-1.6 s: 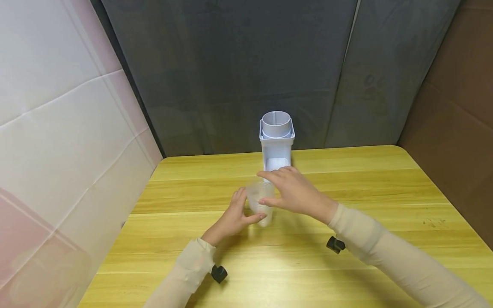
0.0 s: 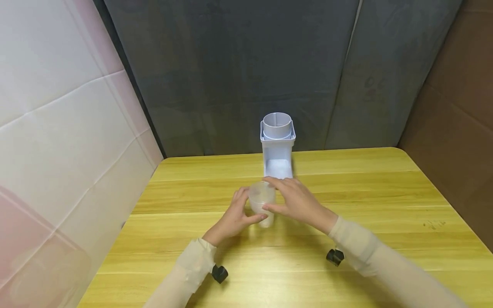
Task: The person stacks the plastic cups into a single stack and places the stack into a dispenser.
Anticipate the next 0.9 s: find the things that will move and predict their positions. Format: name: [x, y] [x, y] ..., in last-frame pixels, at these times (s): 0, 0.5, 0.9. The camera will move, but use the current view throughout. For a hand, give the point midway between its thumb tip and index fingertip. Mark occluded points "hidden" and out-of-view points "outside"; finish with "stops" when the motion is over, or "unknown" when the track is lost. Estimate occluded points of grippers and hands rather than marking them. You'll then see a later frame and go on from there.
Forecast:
stack of clear plastic cups: [263, 204] [272, 193] [278, 174]
left hand: [254, 201] [262, 191] [265, 175]
right hand: [253, 192] [263, 181] [269, 164]

